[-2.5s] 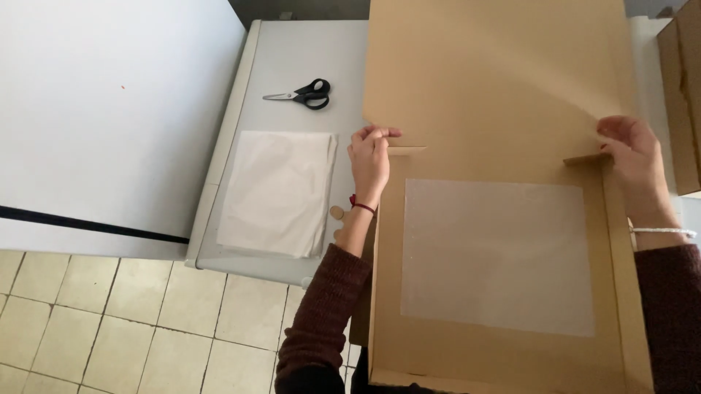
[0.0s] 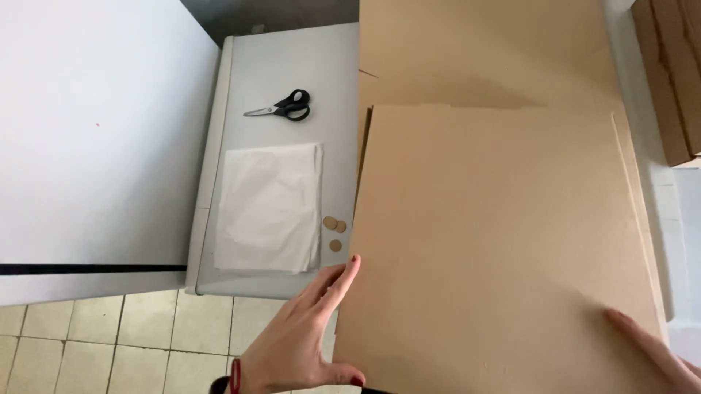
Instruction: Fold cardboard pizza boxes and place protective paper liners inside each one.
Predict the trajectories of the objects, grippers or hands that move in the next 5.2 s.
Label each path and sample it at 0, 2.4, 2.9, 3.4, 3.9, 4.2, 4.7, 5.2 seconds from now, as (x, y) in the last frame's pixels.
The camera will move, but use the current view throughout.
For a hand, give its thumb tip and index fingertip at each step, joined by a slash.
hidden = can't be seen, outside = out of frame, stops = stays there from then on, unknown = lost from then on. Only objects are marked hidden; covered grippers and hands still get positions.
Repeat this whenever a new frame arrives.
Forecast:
brown cardboard pizza box: (498, 252) outside (682, 47) stops
white paper liner sheet: (268, 208) (268, 208) (268, 208) (268, 208) (274, 203) (268, 205) (337, 277) (431, 288)
left hand: (373, 388)/(360, 259) outside unknown

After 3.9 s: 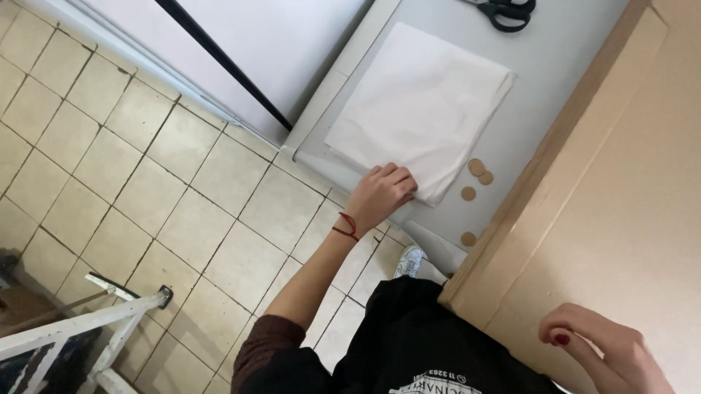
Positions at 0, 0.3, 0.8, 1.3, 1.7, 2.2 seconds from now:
white paper liner sheet: (419, 112) (418, 111) (543, 251) (582, 303) (639, 286) (681, 263)
left hand: (413, 200)/(412, 190) (415, 188)/(411, 185) (576, 342)/(562, 336) (539, 203)/(531, 221) (628, 172)/(643, 163) (629, 158)/(659, 149)
right hand: (551, 336)/(549, 339) (540, 331)/(531, 328) (537, 317)/(595, 263) (635, 377)/(667, 329) outside outside

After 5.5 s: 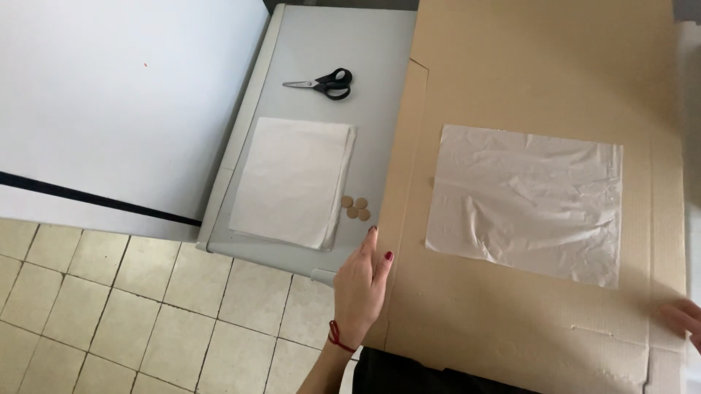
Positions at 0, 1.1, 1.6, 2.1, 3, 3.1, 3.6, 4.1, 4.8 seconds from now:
brown cardboard pizza box: (537, 159) (532, 184) (534, 219) (530, 209) (527, 212) (524, 210) (519, 211) stops
left hand: (390, 253)/(372, 229) (407, 237)/(399, 225) (367, 280)/(392, 248) (402, 307)/(379, 277) (404, 290)/(382, 232) (403, 290)/(382, 230) (361, 290)/(376, 236) (398, 276)/(373, 246) (395, 278)/(385, 239)

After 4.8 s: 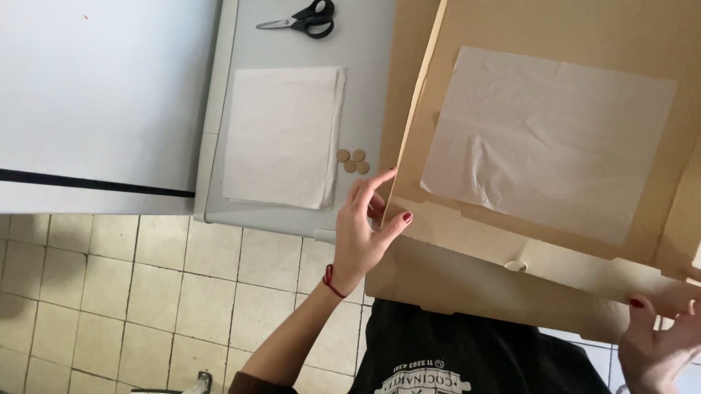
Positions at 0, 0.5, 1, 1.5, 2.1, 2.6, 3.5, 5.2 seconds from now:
brown cardboard pizza box: (553, 120) (549, 125) (551, 126) (544, 131) (535, 136) (530, 136) (536, 127) (566, 96)
left hand: (411, 214)/(396, 174) (432, 255)/(425, 227) (435, 251)/(426, 234) (423, 240)/(419, 234) (425, 251)/(409, 234) (426, 247)/(425, 239) (504, 265)/(508, 251) (414, 9)/outside
right hand: (643, 301)/(652, 297) (579, 297)/(593, 271) (585, 294)/(593, 281) (590, 291)/(593, 279) (589, 291)/(596, 273) (585, 285)/(592, 272) (598, 276)/(592, 262) outside

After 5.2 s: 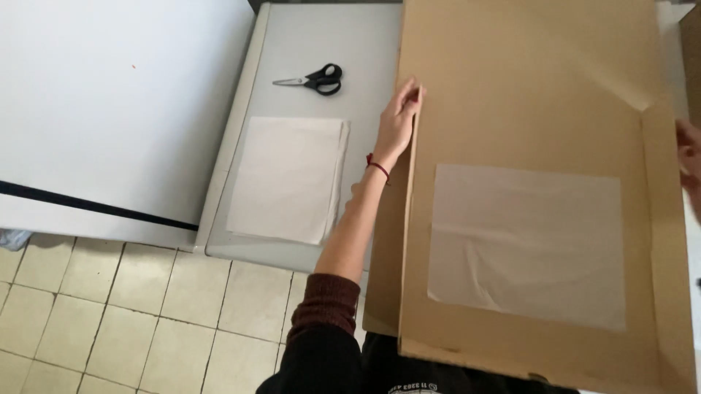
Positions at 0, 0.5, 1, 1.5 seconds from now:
brown cardboard pizza box: (537, 175) (526, 169) (514, 165) (514, 160)
left hand: (415, 98)/(414, 78) (420, 129)/(413, 90) (413, 107)/(377, 93) (399, 98)/(380, 84)
right hand: (664, 149)/(664, 122) (643, 135)/(630, 128) (637, 134)/(645, 118) (658, 136)/(666, 130)

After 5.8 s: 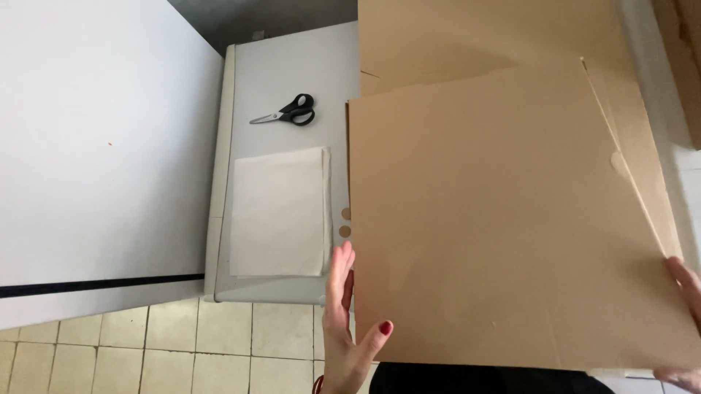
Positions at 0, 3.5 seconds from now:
brown cardboard pizza box: (498, 224) outside
left hand: (389, 318)/(337, 248) outside

